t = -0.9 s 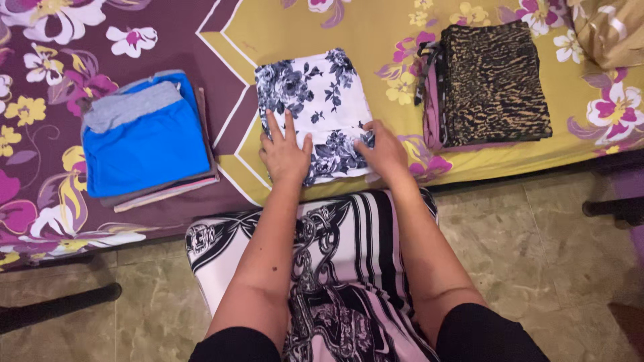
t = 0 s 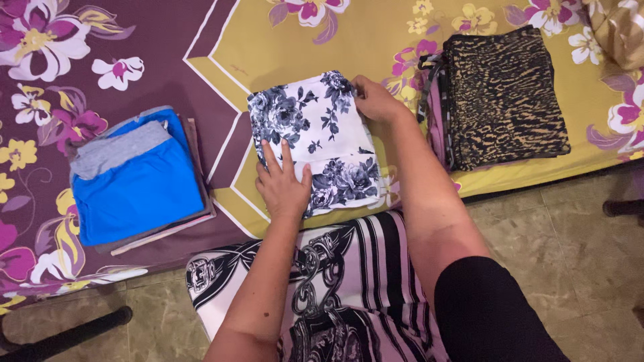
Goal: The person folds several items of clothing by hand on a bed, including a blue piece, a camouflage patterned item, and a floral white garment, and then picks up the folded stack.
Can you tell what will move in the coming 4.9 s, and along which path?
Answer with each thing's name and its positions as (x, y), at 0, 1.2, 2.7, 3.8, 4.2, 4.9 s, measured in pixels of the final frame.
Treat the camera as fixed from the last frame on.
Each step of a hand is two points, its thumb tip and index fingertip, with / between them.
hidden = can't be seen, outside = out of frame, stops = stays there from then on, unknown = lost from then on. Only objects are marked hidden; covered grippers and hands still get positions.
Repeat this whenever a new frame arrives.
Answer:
stack of folded clothes with blue and grey piece on top: (139, 181) (139, 181) (139, 181) (182, 184) (184, 192) (186, 175)
left hand: (307, 166)/(284, 141) (309, 166)/(288, 139) (111, 207)/(78, 209) (155, 233)/(146, 221) (135, 201)/(117, 208) (137, 186)/(102, 182)
right hand: (350, 101)/(349, 90) (318, 120)/(324, 97) (221, 185)/(220, 162) (230, 178)/(240, 165) (194, 166)/(218, 155) (201, 151)/(210, 129)

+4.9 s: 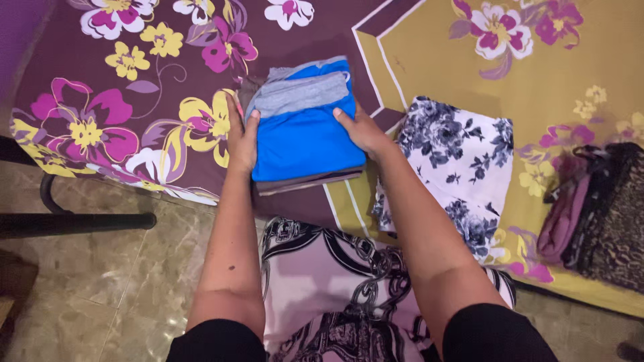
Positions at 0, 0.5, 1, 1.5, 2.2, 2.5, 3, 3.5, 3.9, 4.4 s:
stack of folded clothes with blue and grey piece on top: (304, 124) (300, 121) (293, 118) (298, 124) (303, 137) (308, 152) (331, 201) (315, 253) (275, 287) (241, 333)
left hand: (256, 111)/(223, 89) (248, 117)/(221, 95) (258, 132)/(221, 117) (251, 122)/(223, 92) (259, 145)/(227, 123) (276, 157)/(262, 156) (297, 211)/(275, 197) (284, 281)/(251, 264) (249, 324)/(230, 304) outside
right hand: (333, 110)/(342, 92) (331, 105)/(337, 96) (332, 122)/(344, 108) (323, 99)/(345, 82) (335, 122)/(349, 99) (334, 143)/(335, 136) (355, 183)/(351, 168) (336, 227)/(328, 204) (295, 259)/(284, 228) (252, 299)/(238, 282)

